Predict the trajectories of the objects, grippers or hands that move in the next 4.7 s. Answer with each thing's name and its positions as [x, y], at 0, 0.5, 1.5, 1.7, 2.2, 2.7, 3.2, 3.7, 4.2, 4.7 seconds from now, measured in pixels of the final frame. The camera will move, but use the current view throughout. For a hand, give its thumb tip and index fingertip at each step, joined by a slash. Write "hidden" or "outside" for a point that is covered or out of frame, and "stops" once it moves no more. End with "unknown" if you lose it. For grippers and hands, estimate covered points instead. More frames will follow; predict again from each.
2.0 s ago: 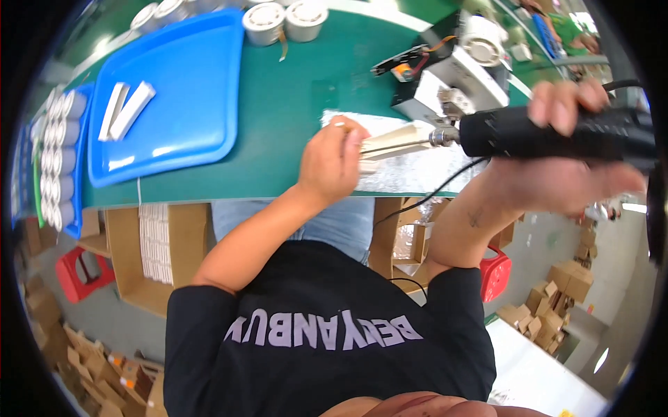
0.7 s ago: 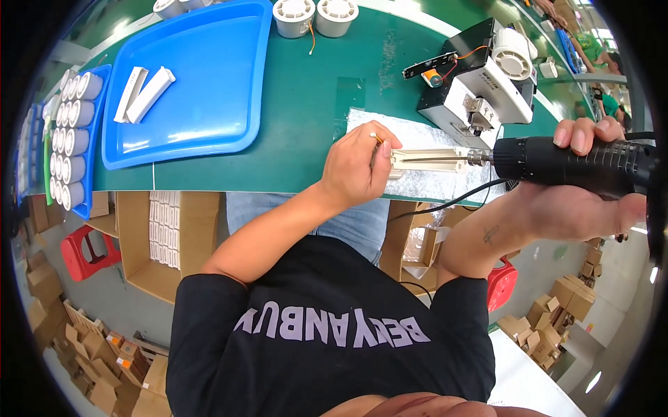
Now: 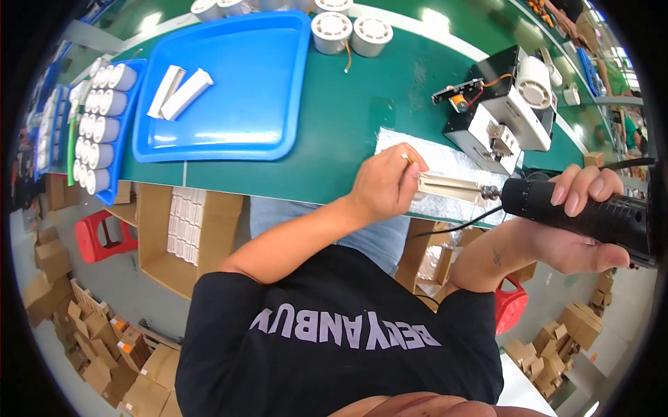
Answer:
black electric screwdriver: [574, 212] [619, 254] [621, 177] stops
white handheld fan assembly: [438, 187] outside outside stops
white round fan head: [206, 9] [206, 9] [179, 11] [142, 35] [261, 135] [308, 195] [363, 205] [366, 185] [366, 170] [426, 170]
white plastic fan handle: [187, 94] [187, 94] [183, 105] [207, 90] [345, 113] [414, 190] [452, 255] [433, 194] [421, 167] [451, 164]
left hand: [415, 162]/[419, 166] outside [200, 2]/outside [148, 24]/[154, 28] [293, 146]/[270, 82] [320, 186]/[312, 146] [377, 205]/[371, 167] [391, 208]/[386, 162] [385, 193]/[386, 149] [435, 193]/[434, 150]

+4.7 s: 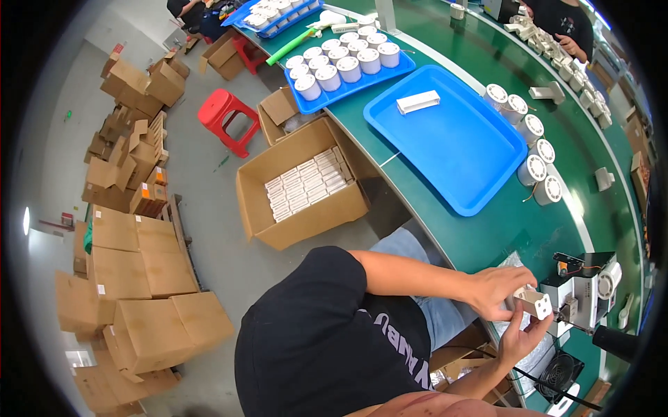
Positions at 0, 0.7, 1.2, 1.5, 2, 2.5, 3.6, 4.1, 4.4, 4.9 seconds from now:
black electric screwdriver: [616, 342] [616, 342] [616, 342] hidden [629, 321] [609, 317] [605, 378] [613, 341] [603, 340] [595, 328]
white round fan head: [517, 297] [516, 291] [524, 277] [524, 285] [524, 286] [519, 284] [521, 287] [520, 288] [518, 287] [516, 284]
white plastic fan handle: [534, 302] [529, 310] [522, 288] [519, 295] [521, 291] [524, 295] [524, 290] [525, 298] stops
left hand: [510, 316]/[532, 287] [509, 306]/[514, 302] [513, 261]/[513, 262] [512, 271]/[511, 270] [513, 264]/[512, 267] [514, 265]/[513, 267] [513, 268]/[511, 270] [515, 272]/[514, 275] stops

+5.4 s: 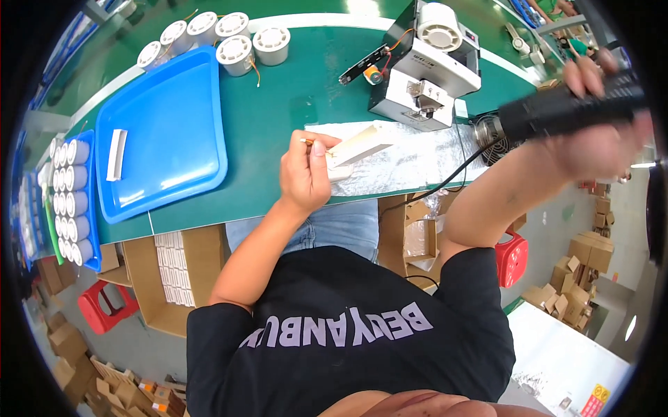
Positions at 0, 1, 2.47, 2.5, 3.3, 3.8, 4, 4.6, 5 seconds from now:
black electric screwdriver: [569, 109] [513, 105] [573, 148] [562, 136] [546, 76] stops
white round fan head: [336, 169] [351, 169] [253, 2] outside outside outside outside hidden hidden
white plastic fan handle: [359, 145] [377, 152] outside outside hidden hidden hidden hidden hidden
white plastic fan handle: [117, 154] [117, 154] [117, 154] [117, 154] [165, 135] [328, 140] [322, 138] [348, 168] [343, 163]
white round fan head: [271, 45] [271, 45] [271, 45] [271, 45] [271, 45] [271, 45] [274, 40] [276, 191] [263, 204]
left hand: [321, 142]/[326, 142] [334, 146]/[335, 148] outside outside [189, 142]/[163, 102] [284, 40]/[263, 14] [282, 55]/[269, 28] [244, 168]/[266, 159] [279, 186]/[265, 174]

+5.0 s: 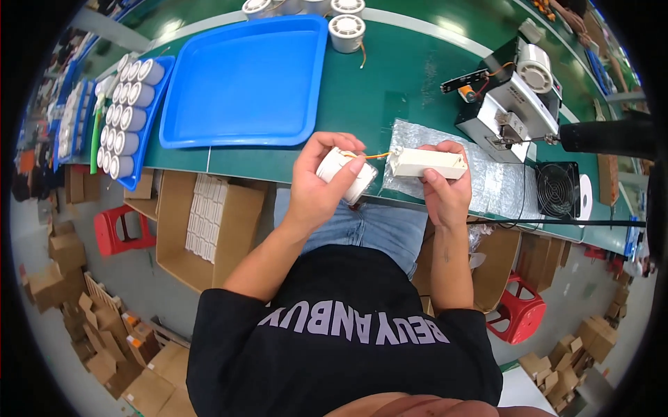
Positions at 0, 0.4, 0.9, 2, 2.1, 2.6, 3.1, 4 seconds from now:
black electric screwdriver: [611, 137] [611, 137] [611, 137] [611, 137] [611, 137] [611, 137] [611, 137] [609, 106]
white plastic fan handle: [428, 164] [430, 161] [460, 160] [431, 148] [427, 147] [431, 153] [442, 175] [453, 161]
white round fan head: [345, 174] [363, 183] [404, 165] [406, 167] [405, 166] [395, 162] [398, 176] [416, 168]
left hand: [362, 164]/[352, 148] [385, 178]/[375, 161] [429, 189]/[423, 143] [423, 178]/[419, 145] [423, 178]/[418, 144] [414, 178]/[410, 140] [409, 173]/[411, 168] [408, 142]/[412, 146]
right hand: [427, 175]/[443, 145] [442, 167]/[445, 144] [455, 170]/[496, 123] [418, 169]/[430, 127] [416, 168]/[428, 131] [410, 173]/[426, 148] [418, 186]/[440, 162] unknown

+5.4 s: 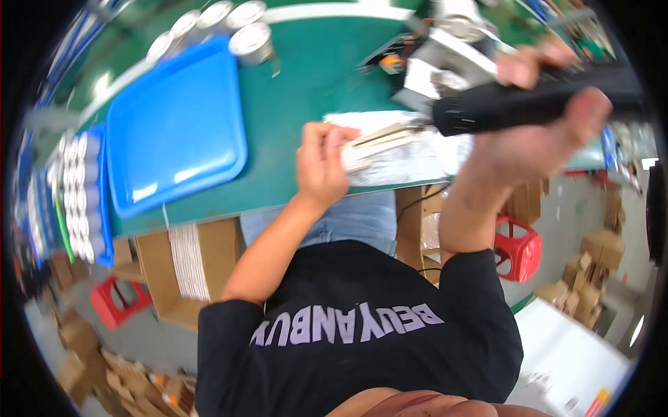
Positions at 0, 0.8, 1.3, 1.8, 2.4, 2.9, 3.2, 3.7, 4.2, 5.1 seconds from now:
black electric screwdriver: [527, 104] [557, 90] [528, 102] [531, 117] [564, 45] [568, 108] [543, 97] [526, 99] [526, 115] [537, 132]
white plastic fan handle: [384, 139] [387, 138] [393, 142] [392, 145] [378, 139] [387, 141] [389, 142] [392, 144] [395, 152] [392, 150]

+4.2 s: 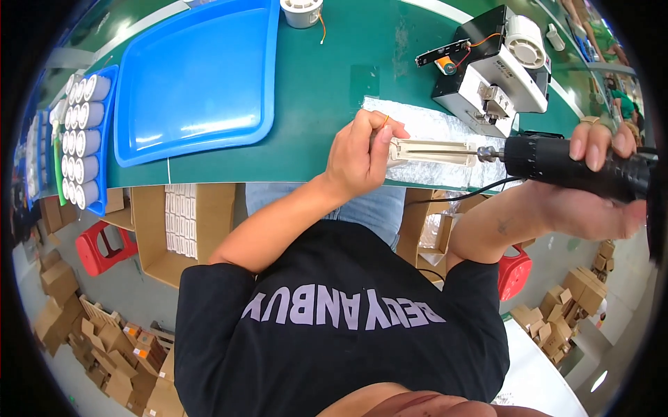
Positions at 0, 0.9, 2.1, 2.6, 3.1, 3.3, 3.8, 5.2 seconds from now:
black electric screwdriver: [574, 165] [580, 184] [619, 140] [619, 140] [619, 140] [619, 140] [619, 140] hidden
white round fan head: outside outside [147, 33] [228, 92] [289, 70] [342, 51] [344, 53] hidden
white round fan head: hidden hidden outside outside outside outside [318, 59] hidden
left hand: [387, 126]/[385, 128] [388, 125]/[388, 125] [142, 26]/[155, 15] [246, 89]/[228, 63] [226, 1]/outside outside [327, 67]/[323, 23] [236, 207]/[251, 208]

